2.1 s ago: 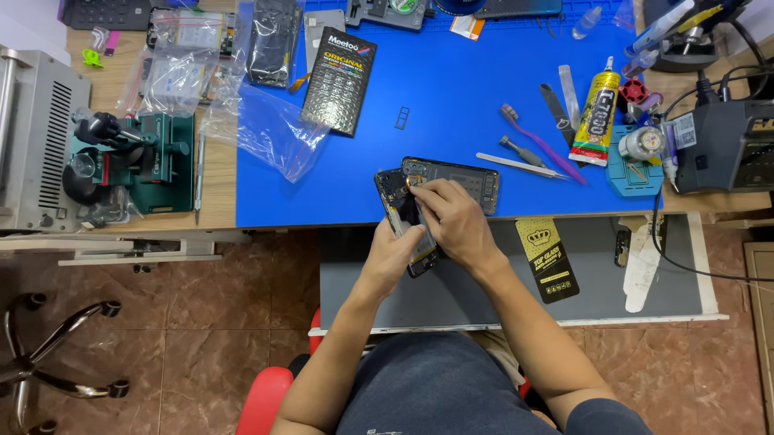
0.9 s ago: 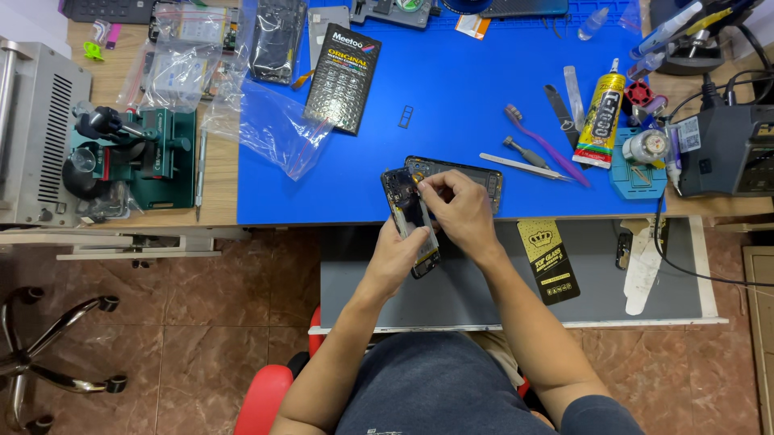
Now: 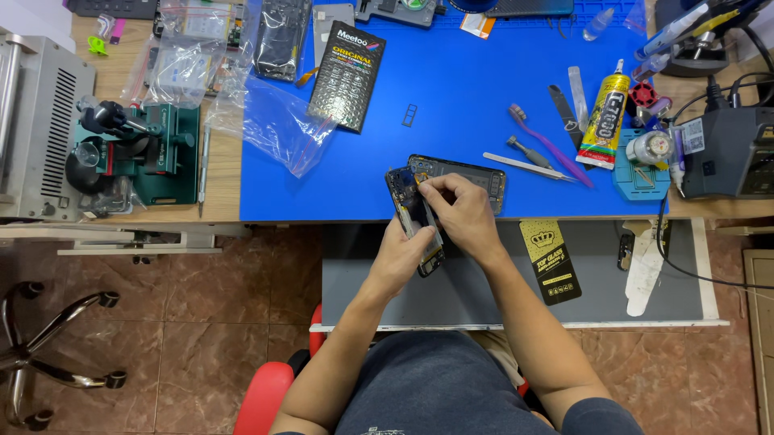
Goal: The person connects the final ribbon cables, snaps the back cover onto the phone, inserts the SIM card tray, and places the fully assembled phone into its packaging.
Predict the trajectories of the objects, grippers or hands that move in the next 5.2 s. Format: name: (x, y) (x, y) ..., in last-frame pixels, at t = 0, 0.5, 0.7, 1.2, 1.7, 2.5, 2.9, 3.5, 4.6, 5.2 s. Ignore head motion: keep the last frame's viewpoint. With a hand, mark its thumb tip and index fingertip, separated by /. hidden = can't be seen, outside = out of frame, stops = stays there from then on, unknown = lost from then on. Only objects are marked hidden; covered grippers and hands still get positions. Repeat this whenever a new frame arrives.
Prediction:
right hand: (426, 186)/(424, 187) (429, 199)/(418, 187) (433, 193)/(419, 186) (425, 185)/(422, 186) (424, 187)/(425, 189) (456, 168)/(451, 168) (427, 194)/(424, 189) (430, 184)/(428, 189) (420, 186)/(418, 185) (421, 188)/(413, 189)

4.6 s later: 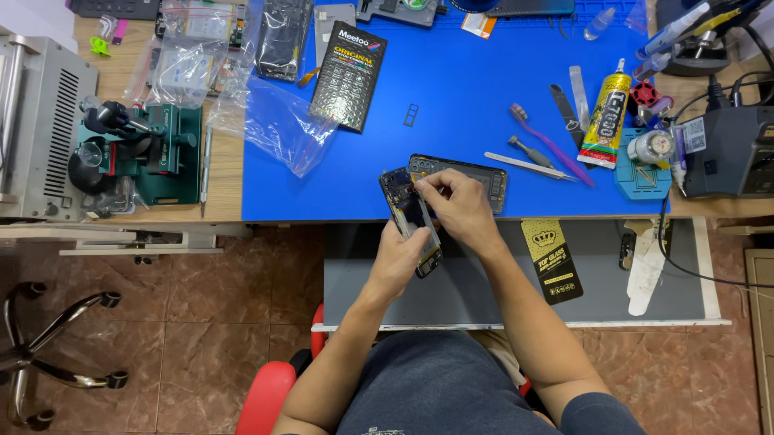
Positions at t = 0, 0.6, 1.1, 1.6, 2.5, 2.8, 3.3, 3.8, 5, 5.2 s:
left hand: (434, 220)/(435, 215) (424, 229)/(429, 217) (431, 229)/(428, 200) (427, 231)/(428, 206) (429, 228)/(431, 207) (430, 229)/(428, 207) (425, 235)/(428, 218) (428, 230)/(439, 216) (424, 231)/(430, 218) (415, 233)/(421, 219)

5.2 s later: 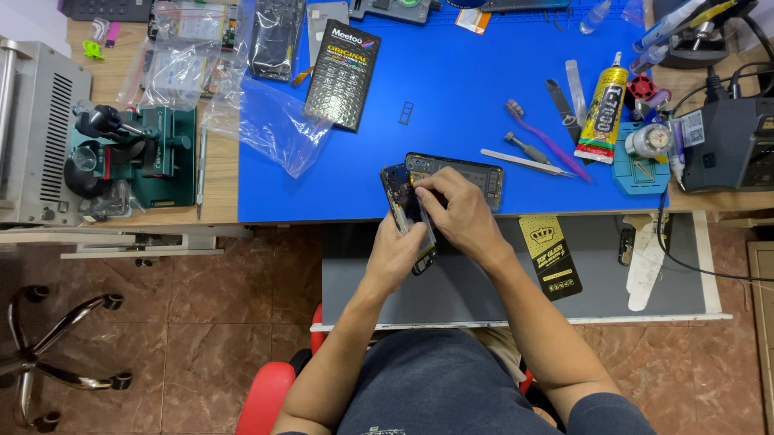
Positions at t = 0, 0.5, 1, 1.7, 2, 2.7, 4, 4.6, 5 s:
opened phone body with battery: (409, 219) (399, 223) (407, 234) (436, 225) (441, 217) (443, 199) (443, 190) (442, 194) (439, 198)
teal phone back cover: (456, 179) (456, 179) (458, 167) (452, 153) (450, 152) (459, 171) (427, 253) (435, 251) (442, 227)
left hand: (411, 231)/(418, 217) (401, 211)/(419, 198) (402, 229)/(409, 209) (443, 235)/(442, 239) (447, 227)/(450, 240) (452, 213)/(453, 241) (432, 249)/(397, 189) (437, 245)/(397, 195) (437, 218)/(402, 180)
right hand: (421, 187)/(413, 185) (432, 204)/(436, 196) (468, 191)/(474, 189) (471, 173)/(472, 165) (466, 164)/(473, 163) (494, 184)/(494, 184) (414, 228)/(398, 218) (431, 193)/(427, 186) (425, 172)/(421, 166)

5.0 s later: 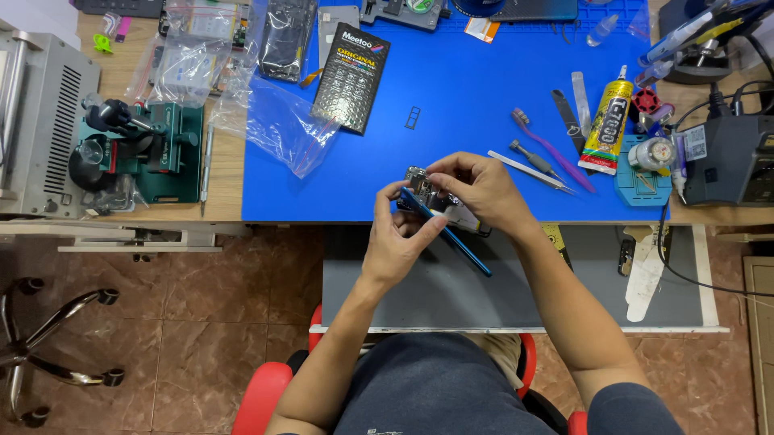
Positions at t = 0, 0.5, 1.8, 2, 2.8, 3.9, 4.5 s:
opened phone body with battery: (445, 203) (451, 195) (447, 196) (446, 198) (448, 198) (457, 181) (449, 178)
teal phone back cover: (446, 232) (461, 210) (452, 203) (451, 201) (440, 185) (445, 211) (441, 212)
left hand: (442, 222)/(407, 184) (420, 194)/(421, 185) (413, 197)/(422, 180) (411, 194)/(421, 175) (418, 189)/(424, 173) (424, 174)/(427, 169) (421, 179)/(422, 168)
right hand: (431, 177)/(427, 171) (435, 181)/(428, 174) (451, 168)/(446, 168) (435, 172)/(437, 174) (443, 177)/(442, 169) (447, 208)/(449, 186) (438, 181)/(440, 165)

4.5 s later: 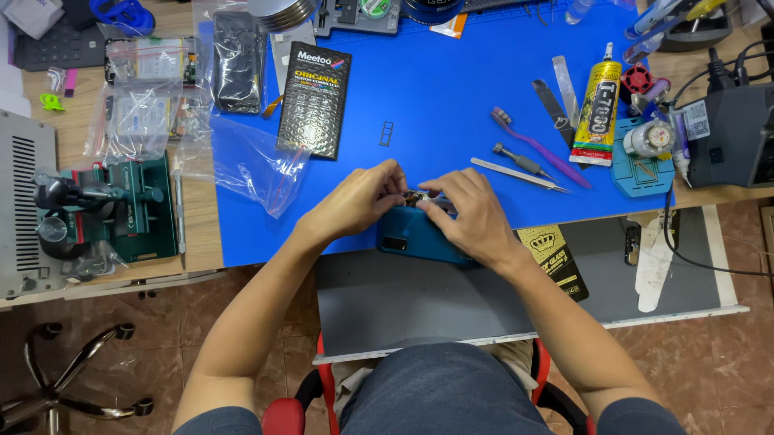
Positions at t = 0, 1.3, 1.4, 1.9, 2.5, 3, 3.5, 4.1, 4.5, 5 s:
left hand: (401, 203)/(401, 191) (394, 216)/(402, 198) (394, 217)/(404, 200) (392, 216)/(402, 200) (392, 216)/(407, 199) (391, 215)/(404, 199) (392, 215)/(402, 200) (393, 216)/(403, 200) (379, 202)/(387, 179) (349, 204)/(358, 191)
right hand: (419, 205)/(419, 187) (415, 188)/(413, 190) (412, 192)/(411, 194) (410, 195)/(411, 194) (411, 189)/(412, 193) (409, 195)/(412, 195) (411, 191)/(416, 194) (413, 212)/(420, 195) (451, 268)/(440, 221) (456, 269)/(443, 229)

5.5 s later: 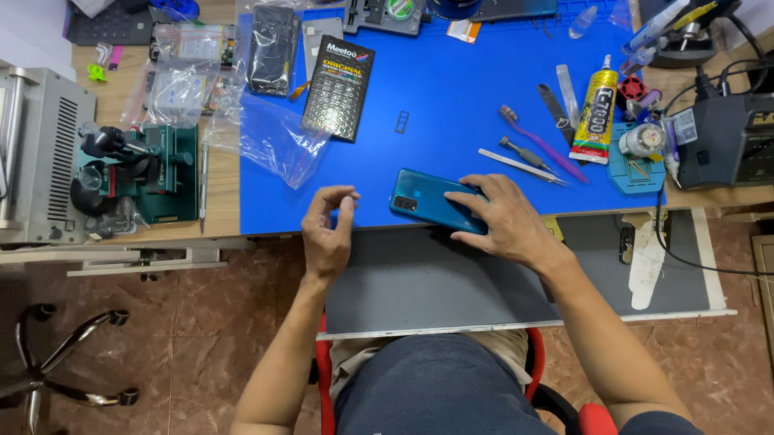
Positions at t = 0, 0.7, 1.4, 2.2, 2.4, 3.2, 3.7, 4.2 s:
opened phone body with battery: (440, 204) (437, 238) (432, 183) (424, 184) (419, 180) (402, 185) (409, 184) (456, 184)
teal phone back cover: (440, 202) (439, 236) (436, 181) (427, 182) (422, 180) (401, 187) (409, 185) (456, 186)
left hand: (349, 198)/(354, 189) (440, 251)/(432, 230) (444, 196)/(426, 180) (434, 189)/(418, 176) (418, 175)/(409, 168) (415, 180)/(414, 161) (419, 184)/(418, 156) (446, 199)/(460, 169)
right hand: (452, 234)/(449, 195) (444, 278)/(451, 232) (455, 219)/(449, 183) (440, 222)/(433, 187) (438, 231)/(432, 190) (424, 245)/(424, 210) (451, 205)/(444, 201) (468, 203)/(487, 152)

